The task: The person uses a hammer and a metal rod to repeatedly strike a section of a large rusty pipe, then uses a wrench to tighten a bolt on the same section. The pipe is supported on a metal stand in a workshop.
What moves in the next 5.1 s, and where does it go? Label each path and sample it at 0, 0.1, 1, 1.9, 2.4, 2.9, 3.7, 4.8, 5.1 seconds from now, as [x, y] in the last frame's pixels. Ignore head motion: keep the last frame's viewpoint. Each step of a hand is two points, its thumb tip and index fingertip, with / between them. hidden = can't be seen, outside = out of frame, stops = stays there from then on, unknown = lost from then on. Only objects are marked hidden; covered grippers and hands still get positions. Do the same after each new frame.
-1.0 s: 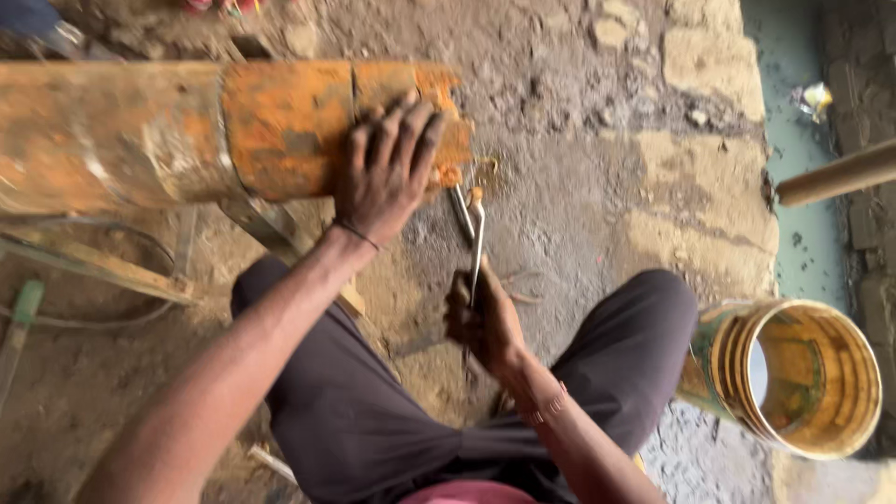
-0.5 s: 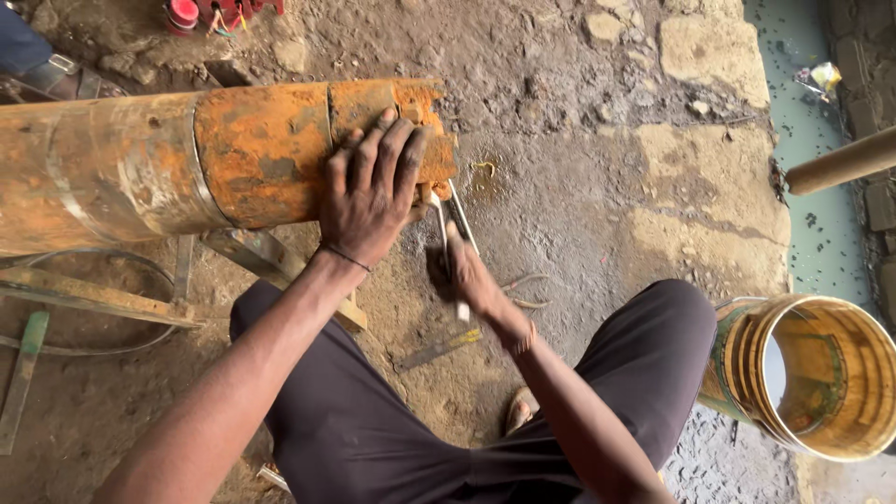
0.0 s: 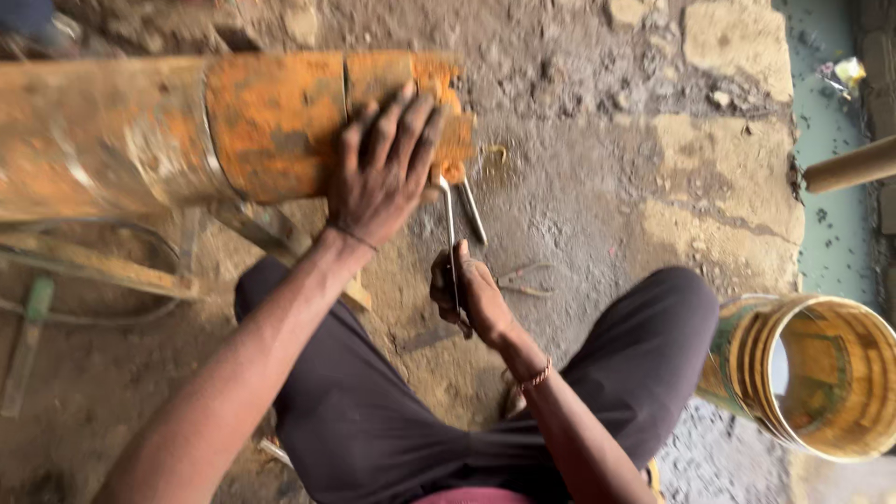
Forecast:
silver offset ring wrench: [454, 252] [454, 253] [466, 273] [450, 232] [438, 275] [469, 237] [454, 246] [484, 272] [517, 286]
left hand: [447, 175]/[436, 104] [448, 169]/[438, 102] [435, 175]/[438, 108] [443, 151]/[441, 98] [446, 159]/[447, 99] [438, 198]/[443, 103] [448, 183]/[449, 105] [463, 163]/[453, 96] [442, 157]/[452, 102]
right hand: [467, 247]/[451, 293] [466, 259]/[449, 311] [470, 228]/[467, 235] [459, 208]/[456, 237] [436, 235]/[432, 266] [482, 216]/[469, 248] [463, 248]/[442, 275] [476, 235]/[469, 247] [536, 235]/[518, 244]

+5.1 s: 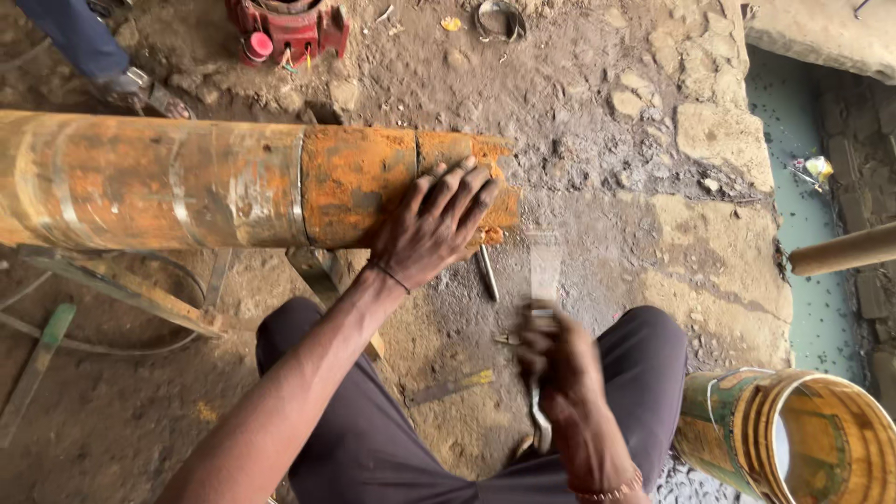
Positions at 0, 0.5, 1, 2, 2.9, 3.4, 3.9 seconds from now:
silver offset ring wrench: [540, 343] [492, 277] [480, 308] [486, 310] [517, 316] [596, 264] [544, 266]
left hand: [474, 221]/[491, 177] [474, 257]/[484, 180] [480, 238]/[484, 179] [472, 227]/[487, 179] [469, 213]/[494, 178] [487, 255]/[487, 195] [533, 259]/[545, 249]
right hand: [559, 297]/[543, 305] [504, 270]/[493, 295] [493, 281]/[470, 319] [494, 320]/[514, 368] [674, 297]/[658, 281] [770, 279]/[732, 248] [551, 431]/[544, 434]

